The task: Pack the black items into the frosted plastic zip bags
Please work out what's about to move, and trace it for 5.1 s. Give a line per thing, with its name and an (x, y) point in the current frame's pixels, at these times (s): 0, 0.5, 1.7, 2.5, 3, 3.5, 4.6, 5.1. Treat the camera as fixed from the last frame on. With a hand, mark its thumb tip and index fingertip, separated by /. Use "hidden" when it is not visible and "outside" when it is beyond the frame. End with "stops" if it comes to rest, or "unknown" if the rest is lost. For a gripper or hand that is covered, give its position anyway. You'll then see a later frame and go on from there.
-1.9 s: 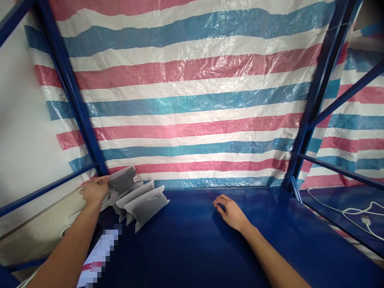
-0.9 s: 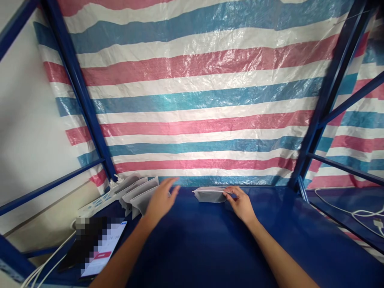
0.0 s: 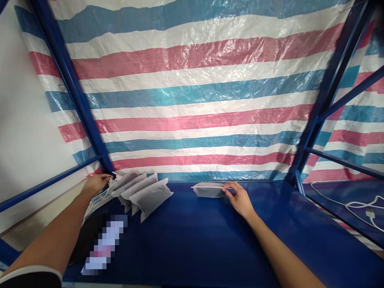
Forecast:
frosted zip bag with barcode label: (209, 190) (208, 190) (202, 193) (210, 197) (209, 208) (196, 207) (191, 210) (187, 215)
black fabric balaclava with red logo: hidden hidden hidden (214, 191) (211, 202) (231, 201) (230, 205) (227, 205)
left hand: (110, 175)/(111, 178) (111, 165)/(106, 173) (208, 194)/(211, 194) (196, 187)/(197, 183) (199, 188)/(202, 193) (190, 188)/(189, 191) (206, 204)/(201, 194) (215, 214)/(213, 187)
right hand: (224, 189)/(222, 188) (223, 190)/(220, 189) (222, 193)/(222, 193) (216, 194)/(214, 183) (211, 200)/(210, 198) (226, 193)/(226, 198) (241, 183)/(241, 183) (226, 199)/(224, 180)

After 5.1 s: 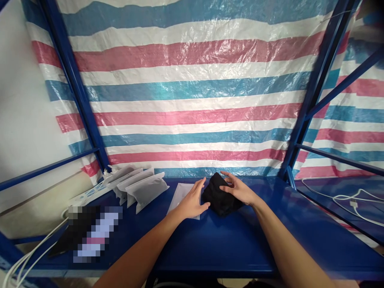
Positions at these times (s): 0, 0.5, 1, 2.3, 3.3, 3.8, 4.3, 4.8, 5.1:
black fabric balaclava with red logo: (222, 196) (216, 193) (220, 194) (230, 203) (235, 196) (233, 197) (230, 199) (242, 215) (241, 217)
left hand: (210, 204)/(208, 178) (219, 204)/(216, 189) (212, 194)/(210, 188) (237, 261)/(237, 255) (217, 202)/(216, 196) (218, 207)/(228, 205) (209, 213)/(214, 212) (234, 215)/(232, 213) (225, 204)/(216, 191)
right hand: (220, 188)/(220, 172) (222, 175)/(215, 181) (210, 192)/(207, 181) (214, 183)/(208, 178) (218, 203)/(215, 207) (223, 200)/(221, 197) (230, 224)/(224, 208) (257, 218)/(248, 206) (235, 198)/(239, 187)

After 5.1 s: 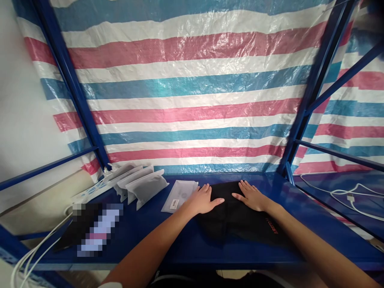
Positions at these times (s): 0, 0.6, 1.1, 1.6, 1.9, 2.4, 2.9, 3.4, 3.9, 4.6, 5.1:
frosted zip bag with barcode label: (179, 196) (177, 203) (173, 211) (173, 211) (173, 211) (173, 211) (173, 211) (173, 211) (173, 211) (173, 211) hidden
frosted zip bag: (148, 186) (148, 186) (141, 187) (171, 177) (180, 182) (187, 181) (193, 180) (195, 174) (187, 175) (177, 184) (174, 203)
black fabric balaclava with red logo: hidden hidden hidden hidden hidden hidden (196, 178) (198, 175) (210, 172) (196, 190) (213, 171)
left hand: (223, 200)/(214, 187) (197, 198)/(193, 188) (165, 175)/(168, 168) (188, 172)/(191, 173) (200, 185)/(202, 187) (191, 181)/(193, 182) (186, 178)/(190, 177) (185, 172)/(190, 173) (177, 170)/(178, 179) (176, 168)/(176, 169) (181, 184)/(176, 177)
right hand: (234, 193)/(237, 183) (239, 189)/(244, 180) (197, 196)/(197, 184) (202, 185)/(200, 175) (203, 185)/(201, 186) (208, 182)/(206, 184) (207, 181)/(200, 179) (204, 177)/(202, 170) (210, 171)/(210, 170) (200, 187)/(199, 185) (216, 167)/(212, 170)

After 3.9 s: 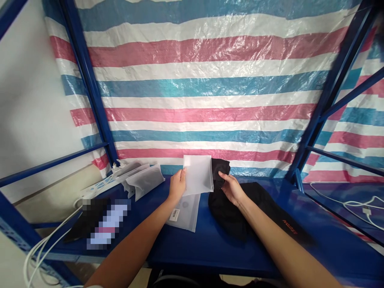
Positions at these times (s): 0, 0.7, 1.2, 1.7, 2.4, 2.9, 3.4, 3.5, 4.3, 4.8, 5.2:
frosted zip bag: (197, 174) (186, 183) (183, 202) stops
black fabric balaclava with red logo: (220, 173) (205, 190) (222, 173) (203, 174) (212, 170) (234, 166) (251, 207) (251, 207) (257, 206) (261, 180) (262, 151)
left hand: (186, 169)/(185, 178) (185, 167)/(184, 169) (188, 183)/(183, 176) (200, 177)/(200, 172) (182, 163)/(182, 158) (188, 169)/(184, 163) (199, 171)/(199, 168) (210, 178)/(209, 176) (236, 194)/(235, 189) (228, 152)/(230, 148) (226, 162)/(234, 162)
right hand: (219, 172)/(219, 172) (209, 188)/(207, 186) (225, 169)/(220, 171) (214, 176)/(213, 174) (230, 170)/(221, 167) (256, 159)/(245, 153) (247, 174)/(244, 171) (241, 188)/(239, 182) (285, 198)/(291, 200) (315, 141)/(308, 145) (303, 164)/(298, 160)

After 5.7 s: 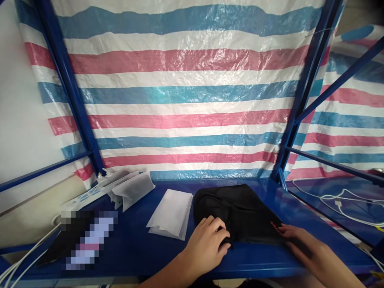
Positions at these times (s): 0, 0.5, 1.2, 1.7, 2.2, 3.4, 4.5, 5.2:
frosted zip bag: (134, 189) (134, 189) (134, 189) (165, 185) (183, 182) (184, 181) (182, 177) (180, 176)
black fabric balaclava with red logo: hidden hidden hidden hidden hidden (186, 180) (197, 177) (197, 180)
left hand: (231, 248)/(230, 240) (218, 241)/(230, 238) (212, 229)/(216, 216) unknown
right hand: (289, 244)/(280, 236) (252, 191)/(252, 189) (242, 178)/(243, 178) (200, 174)/(202, 176) (195, 187)/(193, 184) (200, 182)/(196, 179) (198, 175)/(198, 174) (198, 176)/(195, 176)

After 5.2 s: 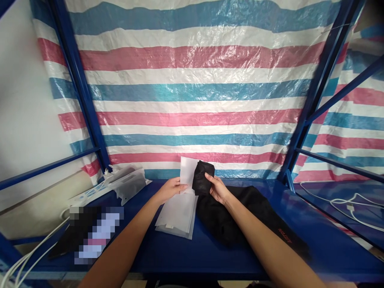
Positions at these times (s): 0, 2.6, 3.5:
frosted zip bag: (188, 174) (175, 214) (175, 214)
right hand: (205, 174)/(202, 174) (217, 164)/(216, 162) (215, 159)/(214, 150)

